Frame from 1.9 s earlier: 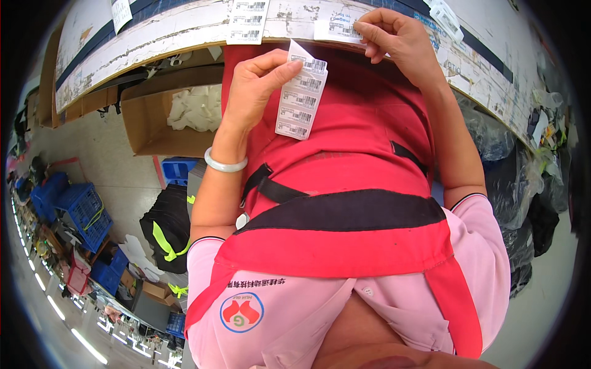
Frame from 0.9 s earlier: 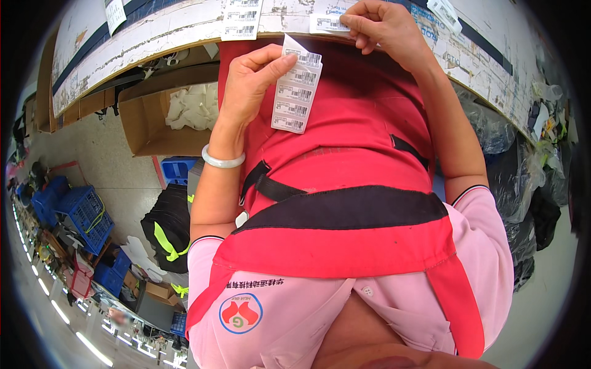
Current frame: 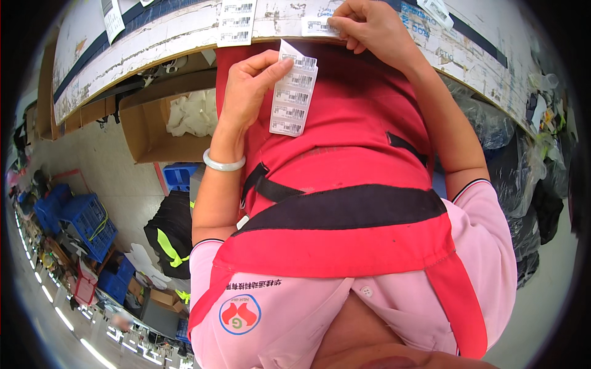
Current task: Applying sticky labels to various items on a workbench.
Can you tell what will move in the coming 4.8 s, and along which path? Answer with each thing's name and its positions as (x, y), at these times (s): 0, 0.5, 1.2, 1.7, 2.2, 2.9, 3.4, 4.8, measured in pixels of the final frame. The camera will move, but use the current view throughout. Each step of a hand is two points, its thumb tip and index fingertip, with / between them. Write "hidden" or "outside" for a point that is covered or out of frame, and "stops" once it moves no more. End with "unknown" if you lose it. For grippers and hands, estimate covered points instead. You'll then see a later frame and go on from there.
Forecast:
barcode sticker: (322, 27) (427, 7) hidden hidden hidden hidden hidden hidden
barcode sticker: (301, 62) (292, 62) (299, 63) (308, 68) (329, 22) (323, 24) (322, 25) hidden
barcode sticker: (286, 127) (286, 126) (286, 125) (289, 133) (300, 134) stops
left hand: (289, 63)/(294, 61) (279, 64)/(286, 63) (291, 67)/(295, 64) (281, 52)/(293, 62) (268, 52)/(281, 60) (271, 53)/(283, 61) (273, 54)/(285, 61) (262, 47)/(270, 41)
right hand: (338, 18)/(339, 25) (435, 9)/(439, 15) (316, 59)/(314, 61) (317, 76)/(315, 70) (347, 21)/(344, 22) (340, 20)/(340, 24) (338, 20)/(339, 26) (305, 91)/(306, 94)

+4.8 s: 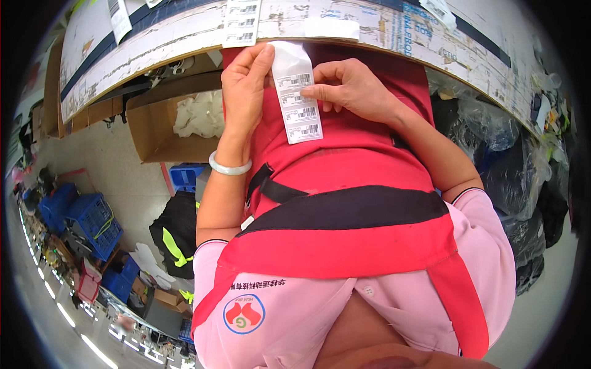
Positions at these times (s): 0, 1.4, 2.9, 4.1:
white label backing strip: (296, 92) (297, 98) (286, 100) (303, 83)
barcode sticker: (294, 81) (326, 25) (430, 10) hidden
barcode sticker: (297, 98) (295, 97) (284, 99) (307, 69)
barcode sticker: (300, 114) (302, 115) (292, 118) (308, 88)
barcode sticker: (304, 132) (307, 132) (299, 136) (314, 104)
left hand: (266, 48)/(275, 43) (275, 55)/(295, 64) (279, 82)/(287, 69) (288, 78)/(303, 85)
right hand: (309, 91)/(310, 94) (343, 18)/(344, 24) (432, 5)/(433, 10) (320, 58)/(319, 58)

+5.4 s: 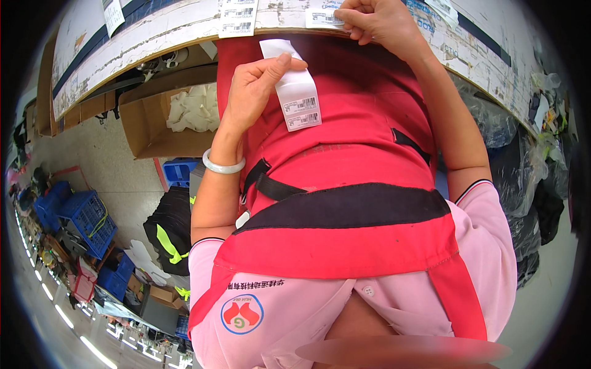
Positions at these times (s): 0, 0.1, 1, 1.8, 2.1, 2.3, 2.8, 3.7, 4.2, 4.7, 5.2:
white label backing strip: (294, 85) (294, 85) (291, 83) (295, 72) (293, 80) (293, 81) (294, 81) (293, 78) (296, 75) (288, 67) (287, 72)
barcode sticker: (300, 105) (300, 105) (304, 98) (299, 77) (334, 19) (330, 16) (328, 16) outside hidden hidden hidden
barcode sticker: (303, 120) (303, 120) (311, 114) (310, 92) (310, 112) (310, 111) (310, 110) (309, 110) (318, 93) (301, 77) (334, 22)
left hand: (287, 58)/(301, 68) (287, 57)/(302, 67) (294, 78)/(301, 68) (302, 84)/(307, 85) (286, 61)/(304, 74) (289, 63)/(304, 72) (293, 64)/(305, 72) (297, 76)/(305, 73) (305, 84)/(309, 70) (306, 85)/(310, 78) (286, 62)/(304, 76)
right hand: (342, 12)/(344, 18) (342, 11)/(343, 18) (394, 26)/(394, 27) (323, 65)/(321, 61) (351, 14)/(351, 19) (347, 12)/(349, 17) (343, 11)/(346, 17) outside/(422, 5) (372, 43)/(370, 45) (322, 73)/(320, 72) (349, 17)/(348, 19)

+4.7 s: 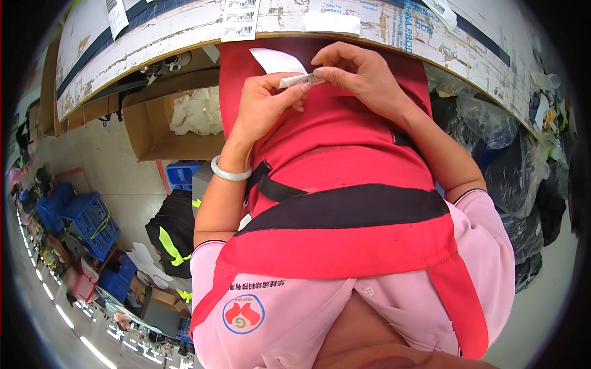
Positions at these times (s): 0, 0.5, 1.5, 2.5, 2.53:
white label backing strip: (288, 70) (287, 75) (288, 75) (276, 84) (269, 82)
barcode sticker: (301, 80) (333, 25) (327, 21) (437, 6) (436, 6)
left hand: (306, 88)/(310, 81) (286, 65)/(304, 79) (292, 70)/(305, 79) (274, 81)/(282, 71) (268, 82)/(275, 71)
right hand: (321, 76)/(320, 75) (347, 20)/(346, 22) (342, 14)/(344, 20) (438, 12)/(448, 14) (439, 13)/(449, 15)

